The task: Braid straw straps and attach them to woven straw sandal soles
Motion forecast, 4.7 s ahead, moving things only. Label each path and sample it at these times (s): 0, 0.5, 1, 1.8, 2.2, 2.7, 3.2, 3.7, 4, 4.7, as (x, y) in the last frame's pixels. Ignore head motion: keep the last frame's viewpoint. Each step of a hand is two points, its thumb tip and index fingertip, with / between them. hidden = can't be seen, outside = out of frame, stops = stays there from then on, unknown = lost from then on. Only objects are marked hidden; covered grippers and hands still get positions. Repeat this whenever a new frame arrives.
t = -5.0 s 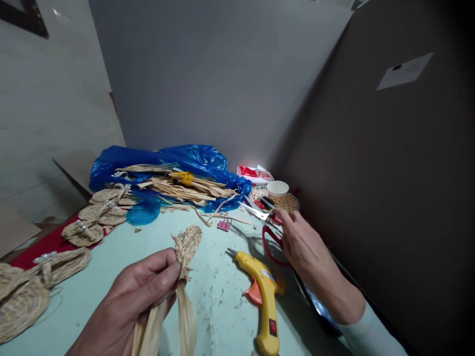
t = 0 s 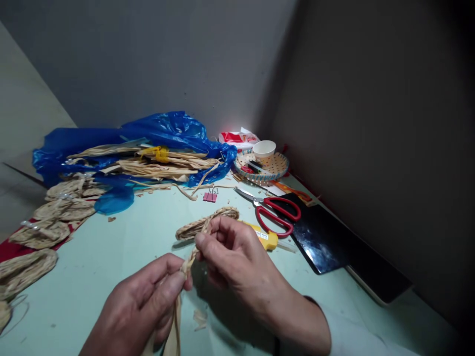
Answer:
woven straw sandal sole with braided strap: (203, 226) (196, 221) (191, 230) (190, 231) (193, 228) (187, 230) (183, 233) (179, 233) (179, 231) (183, 228)
right hand: (185, 237)/(207, 248) (193, 225)/(205, 237) (187, 249)/(193, 254) (186, 284)/(188, 277) (168, 270)/(179, 278) (184, 252)/(190, 263) (179, 252)/(188, 269) (168, 288)/(169, 324) (170, 280)/(169, 301) (180, 270)/(182, 281)

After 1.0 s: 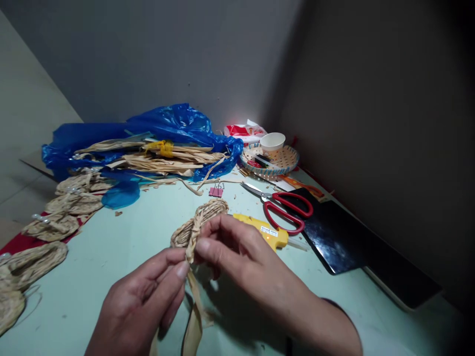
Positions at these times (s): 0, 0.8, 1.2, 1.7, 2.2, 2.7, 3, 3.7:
woven straw sandal sole with braided strap: (197, 225) (196, 227) (199, 223) (192, 226) (189, 229) (185, 228) (184, 227) (189, 224)
right hand: (193, 246)/(200, 251) (193, 282)/(195, 274) (174, 267)/(185, 275) (190, 248)/(196, 260) (185, 249)/(194, 266) (174, 285)/(175, 323) (176, 277)/(175, 299) (187, 267)/(188, 278)

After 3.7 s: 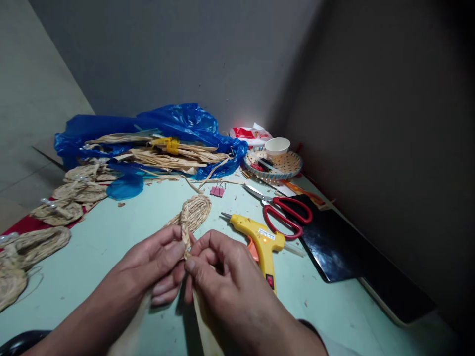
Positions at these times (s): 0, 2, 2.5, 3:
woven straw sandal sole with braided strap: (189, 219) (178, 223) (182, 219) (183, 220)
right hand: (184, 260)/(185, 271) (186, 244)/(196, 254) (187, 246)/(198, 256) (188, 260)/(182, 261)

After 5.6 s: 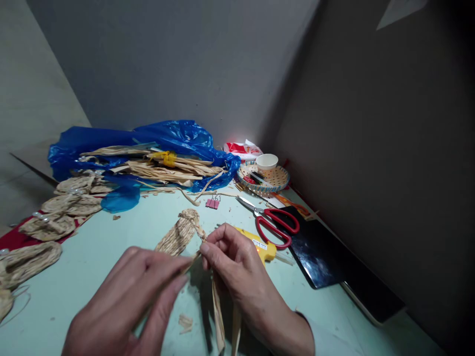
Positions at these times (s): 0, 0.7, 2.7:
left hand: (180, 273)/(195, 261) (185, 257)/(181, 271) (185, 260)/(187, 246)
right hand: (198, 242)/(206, 254) (189, 298)/(181, 309) (187, 253)/(195, 281)

